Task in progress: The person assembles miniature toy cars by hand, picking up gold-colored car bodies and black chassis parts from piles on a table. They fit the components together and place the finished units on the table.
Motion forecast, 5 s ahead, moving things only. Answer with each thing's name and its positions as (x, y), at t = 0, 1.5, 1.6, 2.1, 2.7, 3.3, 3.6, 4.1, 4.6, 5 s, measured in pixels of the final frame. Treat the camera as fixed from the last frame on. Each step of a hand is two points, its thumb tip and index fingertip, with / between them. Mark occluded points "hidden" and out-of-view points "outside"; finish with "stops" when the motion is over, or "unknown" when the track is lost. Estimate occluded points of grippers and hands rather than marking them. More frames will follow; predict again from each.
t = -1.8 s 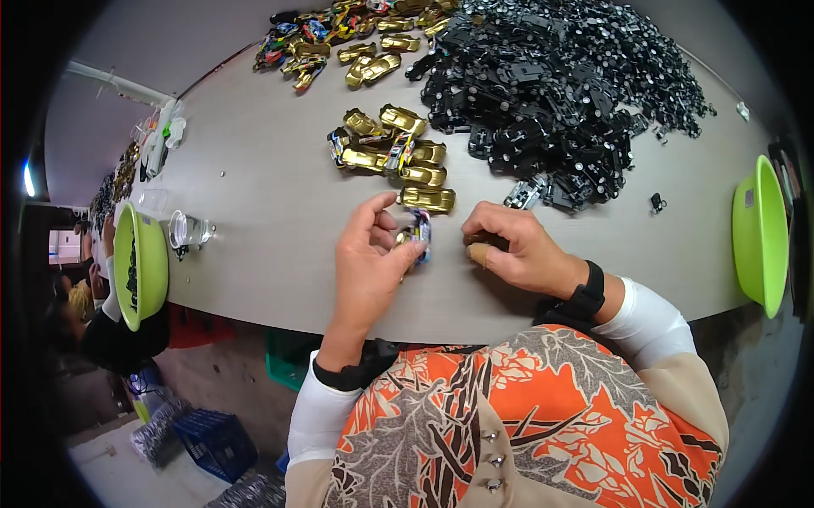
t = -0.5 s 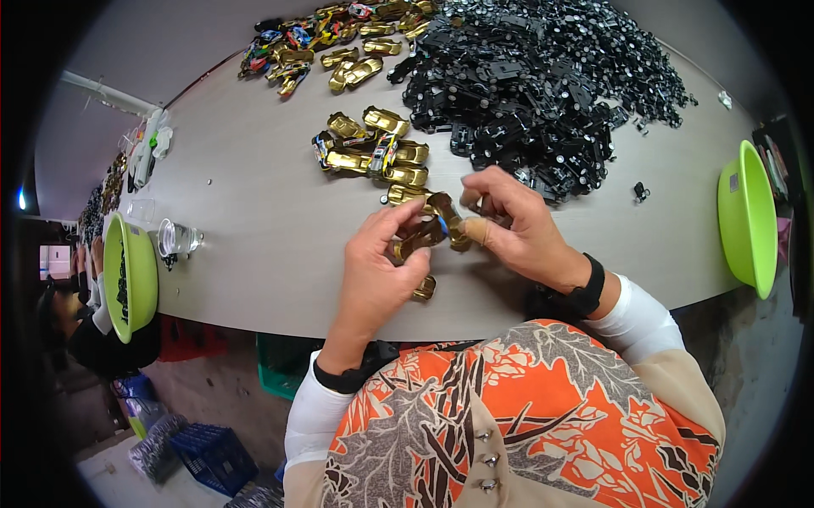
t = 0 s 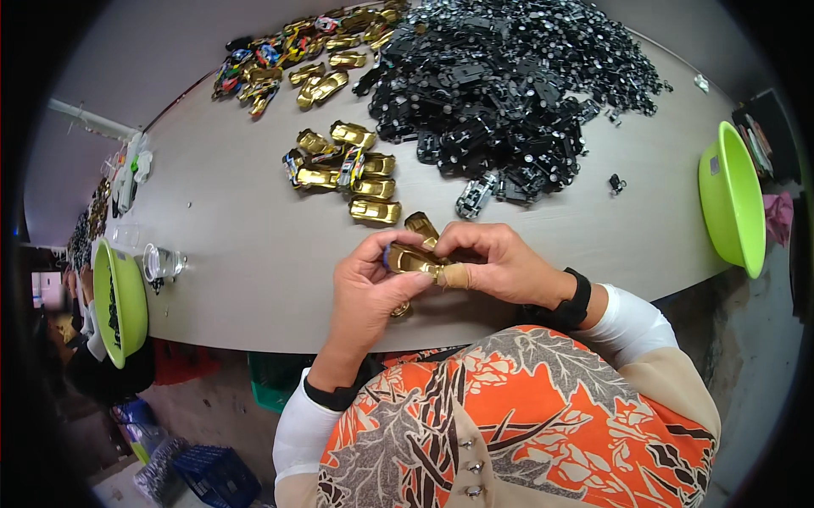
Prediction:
gold car body with blue sides: (413, 262) (530, 210) (529, 206) (478, 217) (459, 217) (457, 216) (456, 217) (440, 233) (443, 241) (445, 244)
black car chassis: (477, 194) (486, 184) (481, 189) (463, 219) (419, 236) (413, 232) (419, 234) (431, 242) (436, 248) (439, 252)
left hand: (426, 274)/(417, 235) (472, 195)/(469, 169) (467, 201)/(466, 165) (463, 233)/(456, 193) (422, 243)/(414, 194) (413, 243)/(405, 191) (419, 246)/(413, 193) (437, 261)/(430, 210) (438, 266)/(438, 210) (433, 265)/(437, 215)
right hand: (443, 277)/(439, 262) (537, 228)/(532, 213) (537, 227)/(529, 212) (488, 238)/(479, 219) (464, 240)/(456, 199) (460, 240)/(462, 197) (460, 240)/(461, 197) (457, 260)/(438, 220) (458, 263)/(443, 232) (461, 263)/(447, 236)

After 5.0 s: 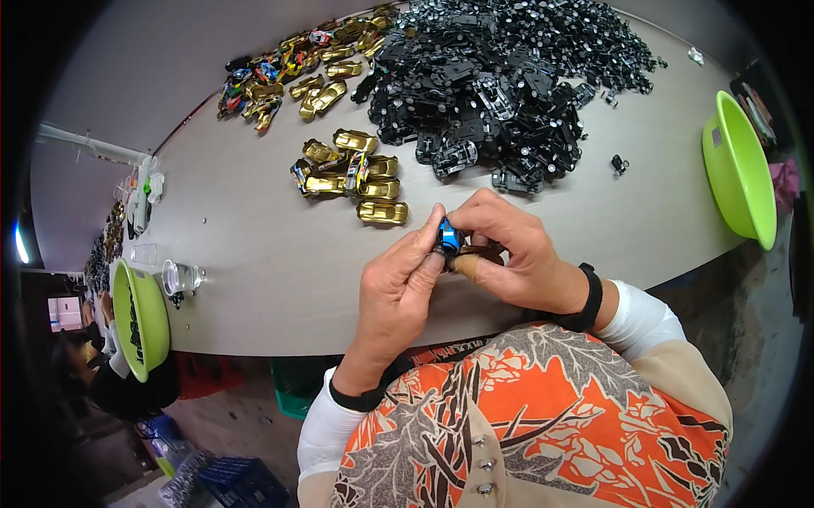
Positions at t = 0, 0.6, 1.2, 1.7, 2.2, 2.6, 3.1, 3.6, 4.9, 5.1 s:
gold car body with blue sides: (449, 236) (458, 249) (457, 229) (453, 254) (414, 240) (443, 269) (447, 276) (453, 289) (334, 375) hidden
black car chassis: (443, 244) (453, 256) (447, 240) (450, 263) (422, 249) (434, 278) (437, 285) (441, 294) (329, 379) hidden
left hand: (440, 257)/(439, 208) (449, 272)/(449, 225) (457, 255)/(461, 237) (464, 273)/(464, 256) (427, 242)/(427, 221) (454, 286)/(453, 265) (459, 292)/(452, 261) (457, 296)/(450, 278) (338, 382)/(336, 370) (338, 344)/(331, 325)
right hand: (465, 253)/(449, 228) (469, 267)/(461, 245) (486, 222)/(483, 215) (472, 253)/(469, 245) (467, 256)/(476, 241) (464, 271)/(466, 256) (472, 276)/(466, 267) (478, 293)/(468, 290) (506, 210)/(503, 207) (501, 202)/(499, 201)

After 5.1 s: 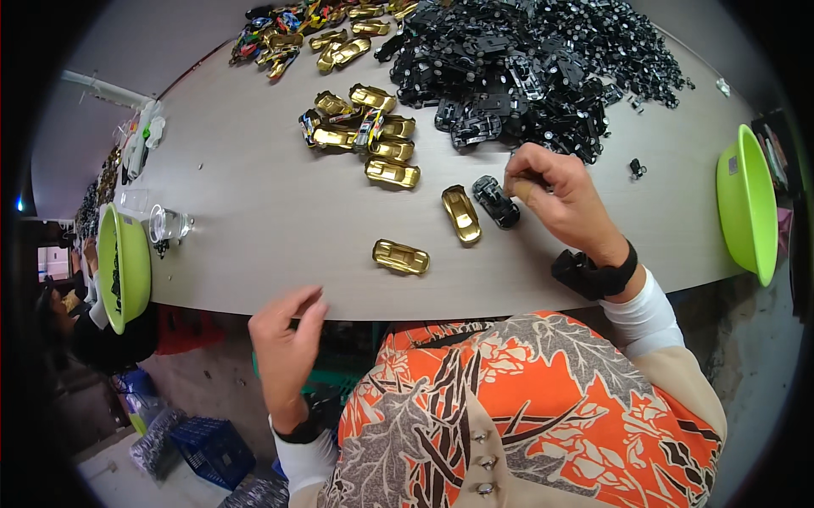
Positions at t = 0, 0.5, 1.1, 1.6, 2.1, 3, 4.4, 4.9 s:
gold car body with white and purple sides: (460, 213) (460, 213) (461, 214) (434, 222) (422, 227) (456, 199) (449, 204) (445, 210)
black car chassis: (496, 202) (498, 195) (392, 218) (415, 208) (431, 203) (434, 211) (436, 214) (438, 217)
left hand: (325, 310)/(321, 288) (453, 216)/(459, 183) (393, 213)/(381, 210) (425, 208)/(403, 203) (431, 199)/(420, 198) (429, 212)/(424, 182) (441, 229)/(439, 184) (449, 231)/(442, 181)
right hand: (519, 182)/(517, 180) (506, 212)/(496, 173) (470, 208)/(472, 187) (462, 223)/(448, 203) (447, 238)/(435, 222) (462, 211)/(455, 186) (462, 225)/(453, 191) (458, 231)/(447, 203)

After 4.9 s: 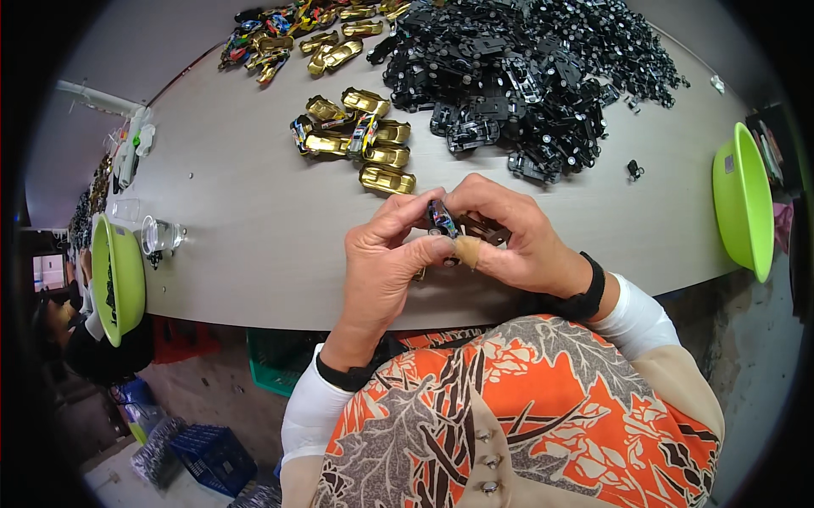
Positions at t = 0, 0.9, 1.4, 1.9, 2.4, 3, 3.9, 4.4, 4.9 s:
gold car body with white and purple sides: (444, 220) (444, 249) (434, 243) (437, 242) (425, 286) hidden hidden hidden hidden
gold car body with white, red and green sides: (418, 273) (418, 273) (418, 273) (418, 273) (418, 273) (418, 273) (424, 242) (440, 245) (431, 235)
black car chassis: (438, 229) (440, 258) (438, 249) (434, 255) (425, 292) hidden hidden hidden hidden
black car chassis: hidden hidden hidden hidden hidden (528, 167) (513, 196) (493, 239) (473, 276)
left hand: (448, 240)/(439, 189) (459, 274)/(455, 259) (449, 259)/(438, 224) (443, 258)/(445, 240) (437, 301)/(438, 291) (329, 331)/(318, 311) (436, 242)/(435, 211) (450, 240)/(453, 211) (445, 232)/(439, 201)
right hand: (457, 241)/(445, 213) (470, 256)/(461, 242) (474, 243)/(465, 228) (477, 236)/(479, 231) (446, 285)/(435, 275) (552, 170)/(550, 168) (527, 205)/(523, 198) (527, 189)/(523, 180) (496, 283)/(489, 250)

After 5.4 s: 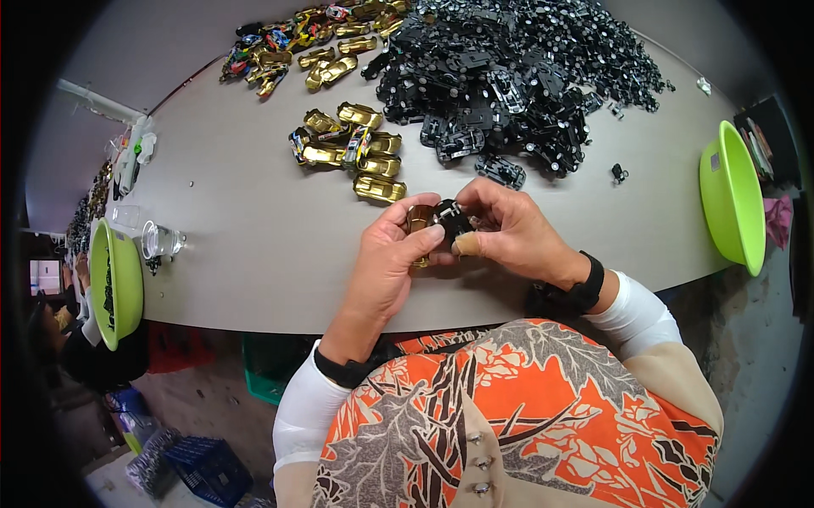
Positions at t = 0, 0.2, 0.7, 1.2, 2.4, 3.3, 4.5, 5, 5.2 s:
gold car body with white, red and green sides: (418, 231) (414, 230) (410, 225) (443, 214) (459, 200) (455, 210) (462, 198) (451, 219) (451, 224)
black car chassis: (453, 225) (447, 227) (431, 190) (447, 173) (405, 223) (425, 223) (434, 217) (441, 223) (443, 228)
left hand: (436, 224)/(437, 199) (431, 222)/(432, 199) (401, 182)/(410, 176) (428, 179)/(420, 165) (400, 202)/(399, 190) (439, 220)/(439, 185) (435, 225)/(428, 183) (447, 239)/(442, 195) (448, 238)/(445, 197)
right hand: (459, 242)/(455, 214) (465, 233)/(457, 216) (459, 217)/(459, 205) (462, 215)/(450, 180) (481, 200)/(473, 182) (461, 226)/(456, 206) (462, 226)/(463, 184) (455, 241)/(443, 202) (454, 243)/(443, 208)

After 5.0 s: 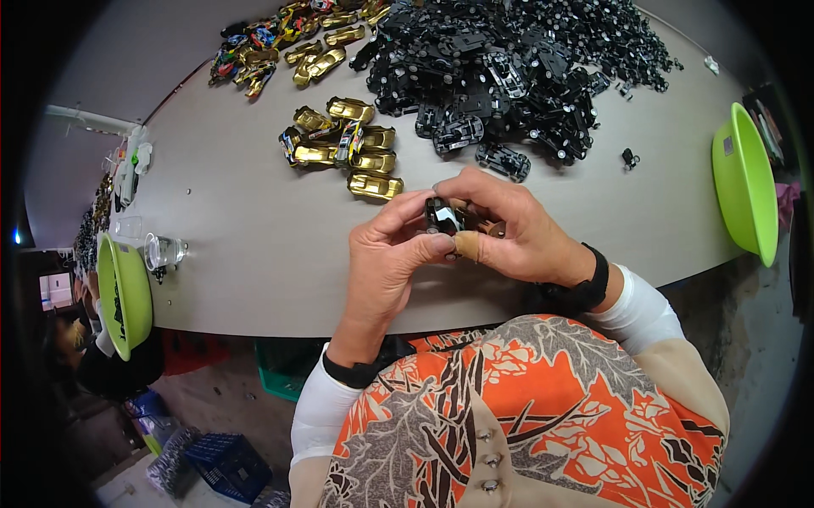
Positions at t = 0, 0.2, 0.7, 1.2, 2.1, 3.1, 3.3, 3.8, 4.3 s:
gold car body with white, red and green sides: (449, 218) (449, 223) (455, 228) (442, 247) (440, 236) (313, 354) hidden hidden hidden
gold car body with green sides: (375, 187) (375, 187) (375, 187) (375, 187) (375, 187) (375, 187) (375, 187) (375, 181) (436, 191)
black car chassis: (439, 222) (442, 227) (446, 231) (445, 254) (436, 246) (310, 359) hidden hidden hidden
black car chassis: (502, 160) (502, 160) (502, 160) (502, 160) (502, 160) (498, 158) (463, 189) (335, 230) (416, 235)
left hand: (446, 239)/(439, 191) (448, 237)/(443, 193) (447, 245)/(446, 204) (462, 263)/(454, 249) (442, 245)/(441, 229) (309, 365)/(305, 354) (336, 311)/(328, 290) (354, 241)/(341, 206) (415, 232)/(417, 204)
right hand: (455, 242)/(440, 200) (453, 244)/(440, 206) (461, 234)/(454, 214) (463, 243)/(454, 236) (471, 224)/(469, 219) (517, 174)/(513, 159) (486, 208)/(481, 181) (407, 195)/(396, 184) (434, 219)/(433, 176)

